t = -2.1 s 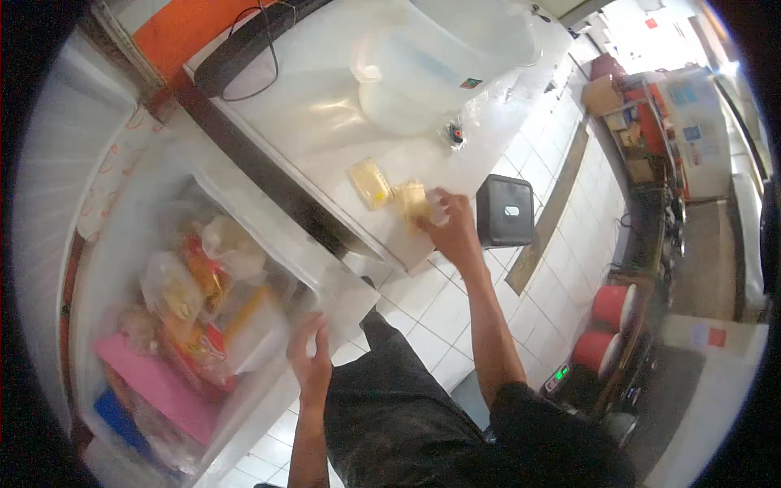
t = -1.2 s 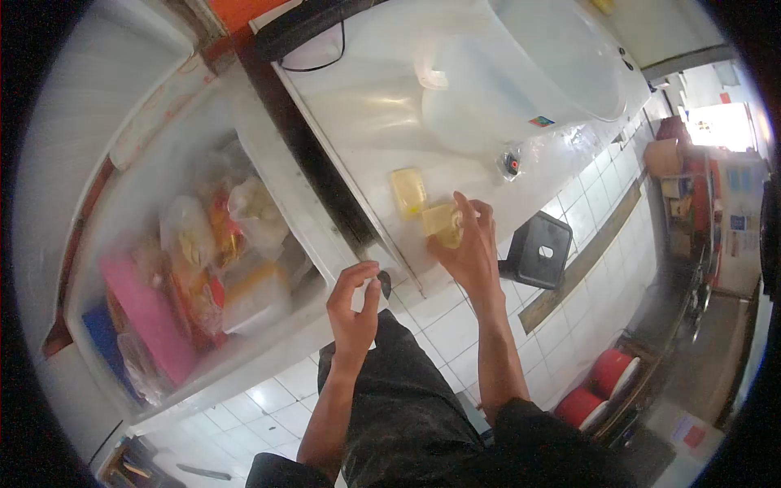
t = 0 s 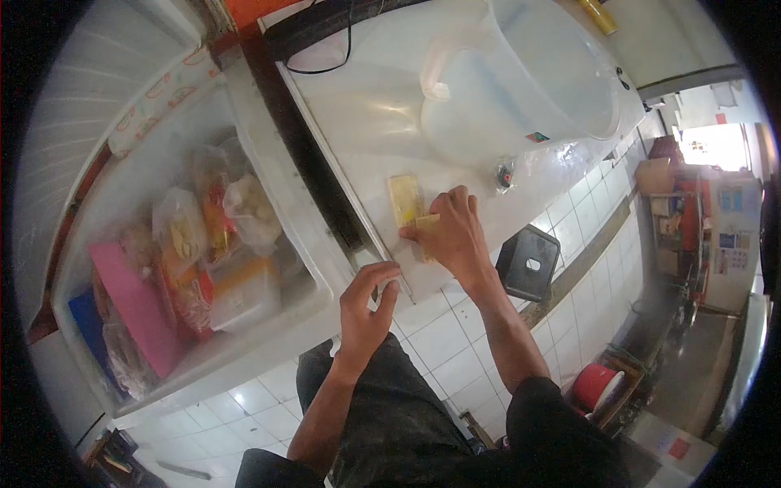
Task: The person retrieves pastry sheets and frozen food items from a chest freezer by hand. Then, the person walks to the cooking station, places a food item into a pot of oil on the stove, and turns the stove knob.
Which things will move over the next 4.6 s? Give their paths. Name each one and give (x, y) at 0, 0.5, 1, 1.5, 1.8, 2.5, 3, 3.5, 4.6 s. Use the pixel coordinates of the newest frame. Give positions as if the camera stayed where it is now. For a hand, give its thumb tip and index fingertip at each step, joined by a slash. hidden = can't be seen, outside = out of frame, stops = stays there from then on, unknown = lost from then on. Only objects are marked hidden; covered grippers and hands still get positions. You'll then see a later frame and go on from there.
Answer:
stack of folded pastry sheets: (426, 234) (426, 237) (439, 238) (417, 273) (393, 275) (275, 312) (243, 331) (236, 330) (199, 336)
folded pastry sheet: (405, 199) (405, 199) (405, 199) (405, 199) (405, 199) (405, 217) (411, 237) (260, 321) (210, 329)
left hand: (393, 282)/(396, 270) (393, 286)/(396, 274) (394, 282)/(395, 268) (429, 275)/(438, 250) (403, 276)/(413, 253) (238, 316)/(277, 282) (221, 333)/(243, 307) (213, 331)/(236, 305) (182, 337)/(193, 316)
right hand: (413, 233)/(437, 207) (413, 232)/(443, 210) (432, 251)/(449, 226) (434, 254)/(433, 243) (408, 248)/(409, 246) (382, 205)/(395, 186) (403, 228)/(409, 209) (237, 319)/(237, 305) (195, 332)/(191, 309)

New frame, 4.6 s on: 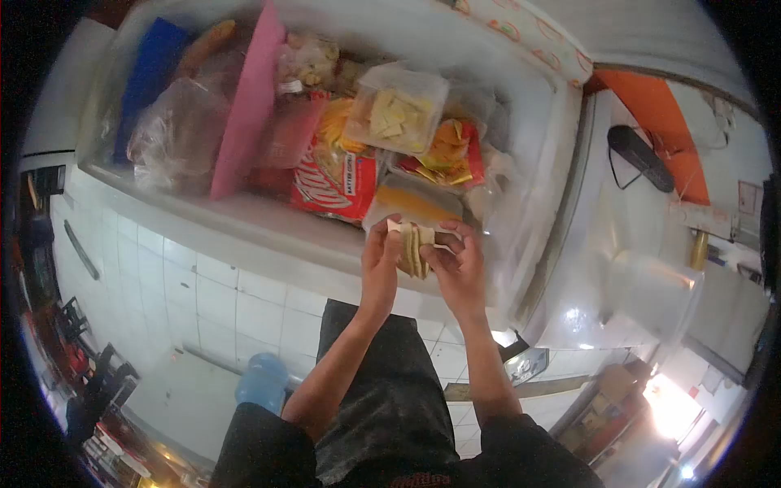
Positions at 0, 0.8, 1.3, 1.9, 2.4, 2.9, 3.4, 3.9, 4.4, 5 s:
stack of folded pastry sheets: (414, 249) (359, 192) (374, 189) (448, 193) (494, 203) (416, 193) (343, 197) (271, 219) (289, 149) (309, 126)
folded pastry sheet: (422, 250) (306, 193) (349, 196) (385, 185) (400, 116) hidden hidden hidden hidden hidden
translucent container lid with label: (290, 132) (290, 132) (290, 132) (290, 132) (290, 132) (290, 132) (290, 132) (299, 127) (402, 103) (390, 92)
left hand: (387, 230)/(401, 216) (295, 182)/(324, 163) (347, 184)/(369, 177) (360, 153)/(403, 161) (408, 124)/(396, 101) (400, 160)/(434, 156) (302, 166)/(354, 161) (216, 203)/(265, 169) (247, 134)/(291, 118) (280, 96)/(325, 104)
right hand: (426, 247)/(441, 224) (369, 180)/(379, 169) (376, 188)/(390, 163) (471, 178)/(467, 161) (514, 187)/(486, 166) (441, 196)/(441, 174) (444, 168)/(451, 156) (321, 130)/(327, 130) (428, 133)/(443, 120) (416, 118)/(423, 113)

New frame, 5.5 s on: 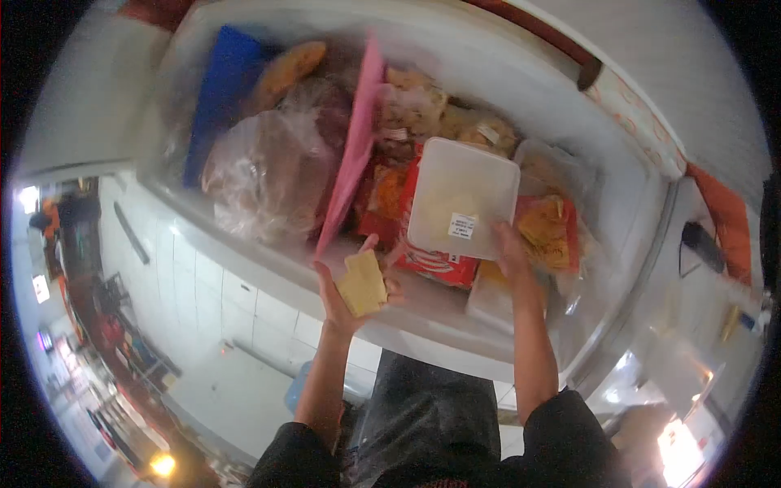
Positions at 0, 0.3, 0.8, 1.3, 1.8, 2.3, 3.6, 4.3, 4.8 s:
stack of folded pastry sheets: (362, 283) (343, 341) (362, 350) (433, 382) (423, 436) (291, 479) (271, 464) (332, 318) (329, 295)
translucent container lid with label: (463, 199) (394, 183) (425, 192) stops
clear plastic container of pastry sheets: (463, 203) (396, 186) (432, 187) stops
left hand: (309, 258)/(376, 235) (289, 326)/(346, 293) (308, 331)/(369, 301) (370, 381)/(431, 324) (392, 449)/(391, 417) outside/(267, 469) (226, 461)/(258, 441) (282, 284)/(357, 275) (288, 257)/(356, 260)
right hand: (490, 225)/(487, 216) (414, 199)/(442, 175) (452, 208)/(473, 193) (580, 292)/(580, 285) (490, 330)/(484, 320) (346, 285)/(351, 273) (454, 455)/(465, 448) (555, 343)/(556, 339) (541, 311)/(533, 302)

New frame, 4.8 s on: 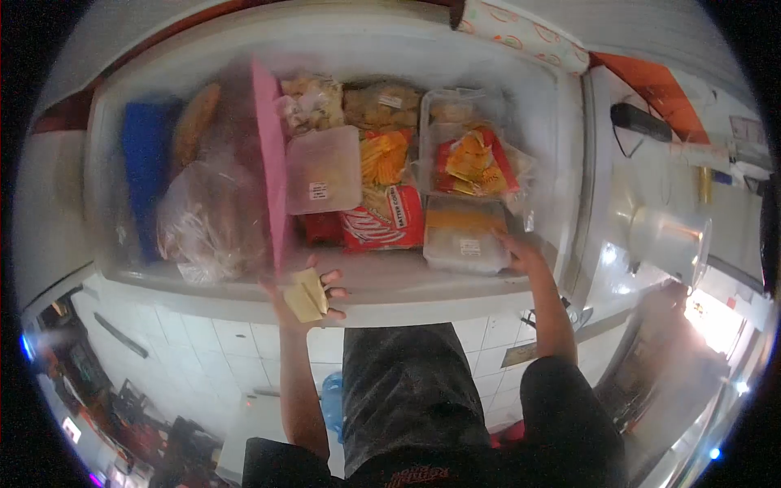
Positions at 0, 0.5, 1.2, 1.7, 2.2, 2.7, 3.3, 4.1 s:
plastic container with yellow tape: (466, 234) (466, 231) (313, 178) (318, 167) (325, 161) stops
left hand: (258, 278)/(315, 255) (254, 278)/(311, 253) (265, 267)/(319, 255) (255, 261)/(314, 258) (262, 270)/(319, 257) (267, 267)/(321, 248) (262, 276)/(321, 251) (262, 275)/(312, 249)
right hand: (502, 235)/(492, 231) (511, 235)/(503, 230) (294, 218)/(300, 201) (295, 213)/(302, 202) (297, 217)/(304, 209) (295, 223)/(303, 219) (445, 153)/(445, 155) (485, 105)/(493, 95)

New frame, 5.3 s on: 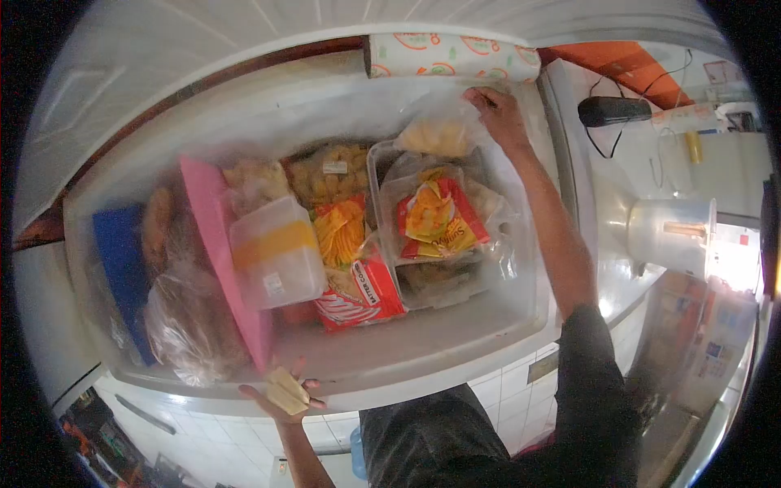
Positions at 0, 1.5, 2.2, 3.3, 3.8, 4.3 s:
clear plastic bag of yellow frozen food: (439, 132) (422, 187) (406, 169) stops
right hand: (471, 95)/(470, 94) (451, 182)/(454, 178) (430, 170)/(428, 165) (408, 157)/(407, 153) (393, 172)/(395, 171) (382, 165)/(384, 165)

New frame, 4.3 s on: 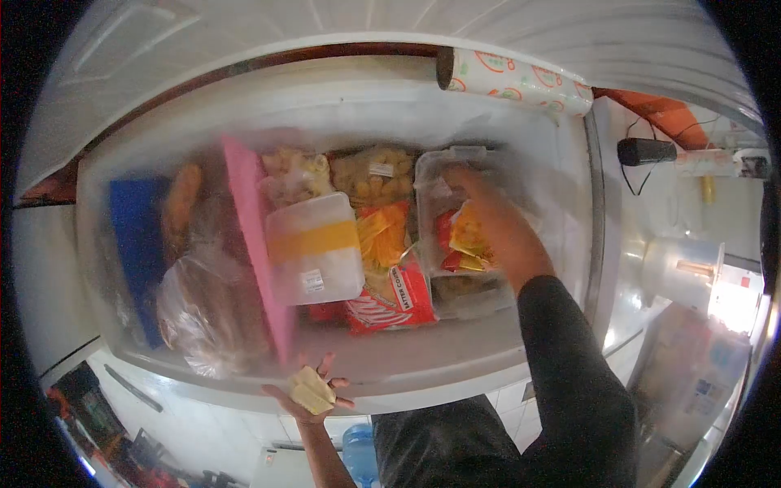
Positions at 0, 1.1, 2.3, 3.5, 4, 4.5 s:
stack of folded pastry sheets: (312, 390) (323, 395) hidden outside outside outside
clear plastic bag of yellow frozen food: (442, 179) (507, 175) hidden hidden hidden hidden
yellow frozen food pieces: hidden (542, 158) outside outside outside outside
left hand: (263, 380)/(302, 351) (274, 380)/(322, 359) outside outside outside outside
right hand: (427, 174)/(427, 174) (535, 182)/(533, 170) outside outside outside outside

